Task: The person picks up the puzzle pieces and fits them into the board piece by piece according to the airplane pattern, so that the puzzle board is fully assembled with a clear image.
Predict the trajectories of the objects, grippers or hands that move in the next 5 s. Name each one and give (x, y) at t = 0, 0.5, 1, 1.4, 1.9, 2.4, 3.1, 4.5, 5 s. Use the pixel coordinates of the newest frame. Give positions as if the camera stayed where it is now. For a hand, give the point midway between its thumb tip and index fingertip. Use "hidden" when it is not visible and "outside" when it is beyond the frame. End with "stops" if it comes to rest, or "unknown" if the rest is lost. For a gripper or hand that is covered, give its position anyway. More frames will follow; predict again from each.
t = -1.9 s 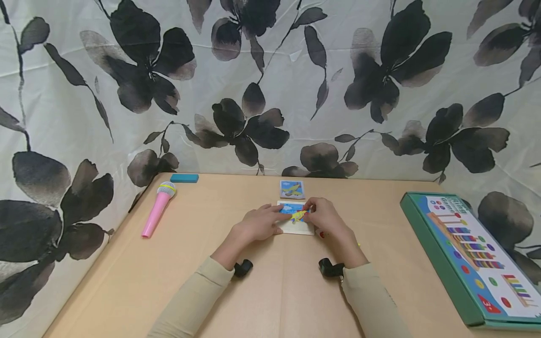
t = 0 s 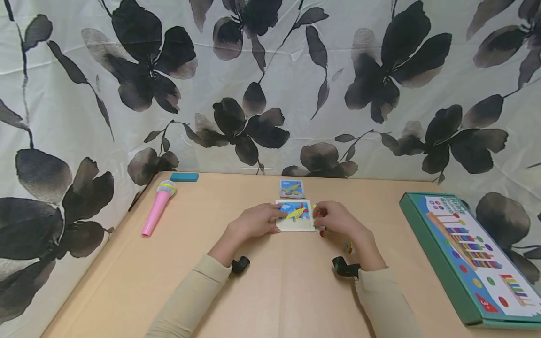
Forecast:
white puzzle piece with red spot: (323, 232) (321, 231) (323, 233) (322, 235) (320, 236) (319, 238) (320, 212) hidden (296, 221)
right hand: (313, 221) (321, 233) (322, 234) (322, 235) (323, 241) (317, 239) (313, 216) (292, 225) (295, 219)

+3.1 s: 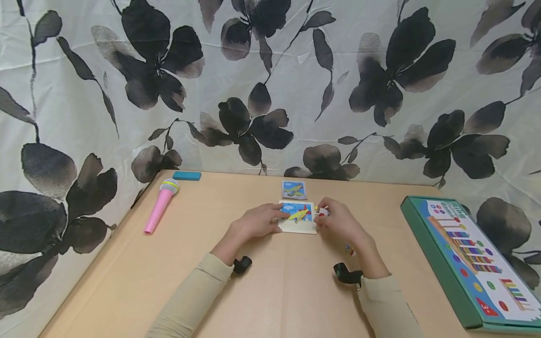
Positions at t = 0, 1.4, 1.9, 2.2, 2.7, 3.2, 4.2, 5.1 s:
white puzzle piece with red spot: (323, 213) hidden (298, 222) (295, 225) (288, 225) stops
right hand: (315, 217) (295, 226) (297, 219) (294, 222) (290, 223) (287, 228) stops

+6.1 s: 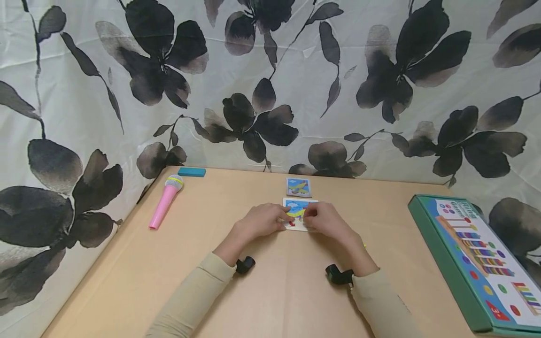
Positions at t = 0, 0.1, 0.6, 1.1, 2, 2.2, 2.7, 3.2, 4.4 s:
yellow, red and blue puzzle piece: (359, 248) (359, 248) (359, 248) (357, 247) (334, 234) (326, 228) (302, 221) stops
right hand: (304, 220) (312, 214) (343, 226) (355, 248) (334, 236) (325, 230) (305, 220) (300, 220) (306, 223)

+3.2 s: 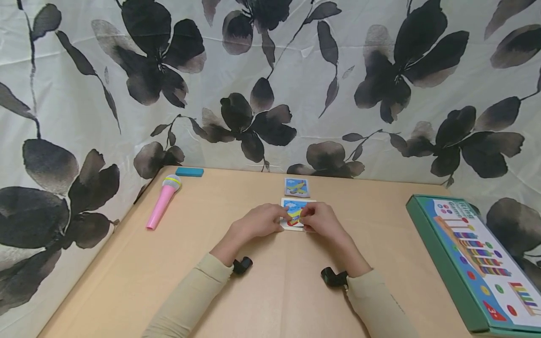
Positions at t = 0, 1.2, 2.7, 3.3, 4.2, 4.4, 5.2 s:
yellow, blue and white puzzle piece: hidden hidden (323, 210) (323, 215) (306, 221) stops
right hand: (298, 220) (304, 223) (323, 213) (326, 211) (308, 218) stops

